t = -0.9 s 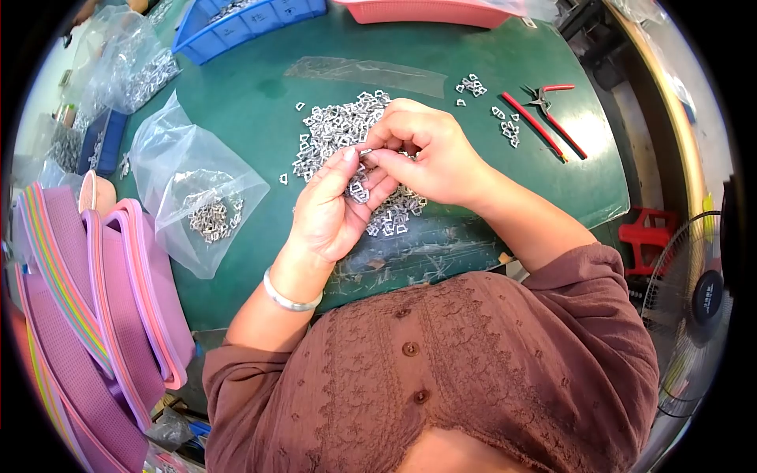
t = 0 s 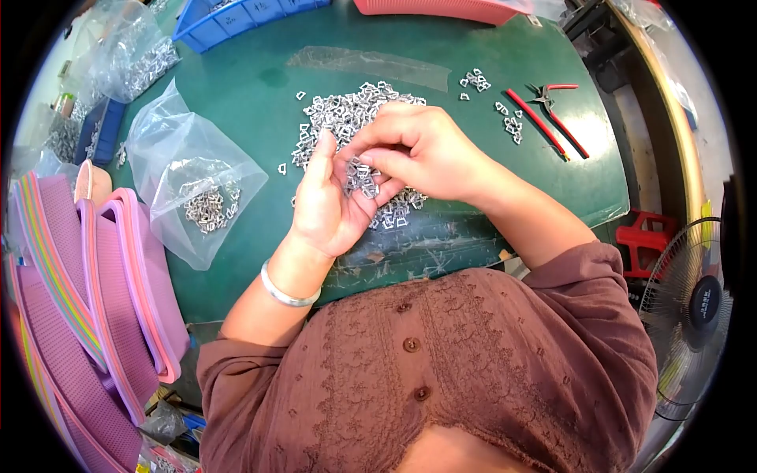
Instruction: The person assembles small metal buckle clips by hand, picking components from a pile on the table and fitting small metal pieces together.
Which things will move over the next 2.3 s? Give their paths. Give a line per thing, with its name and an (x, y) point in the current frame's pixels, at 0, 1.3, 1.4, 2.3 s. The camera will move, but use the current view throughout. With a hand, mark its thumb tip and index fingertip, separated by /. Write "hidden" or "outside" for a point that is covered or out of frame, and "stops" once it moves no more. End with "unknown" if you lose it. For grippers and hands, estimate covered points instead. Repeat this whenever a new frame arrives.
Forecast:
left hand: (320, 132)/(379, 131) (319, 131)/(388, 132) (321, 130)/(386, 129) (353, 141)/(376, 136)
right hand: (369, 157)/(359, 154) (382, 163)/(371, 160) (382, 162)/(375, 158) (384, 143)/(382, 136)

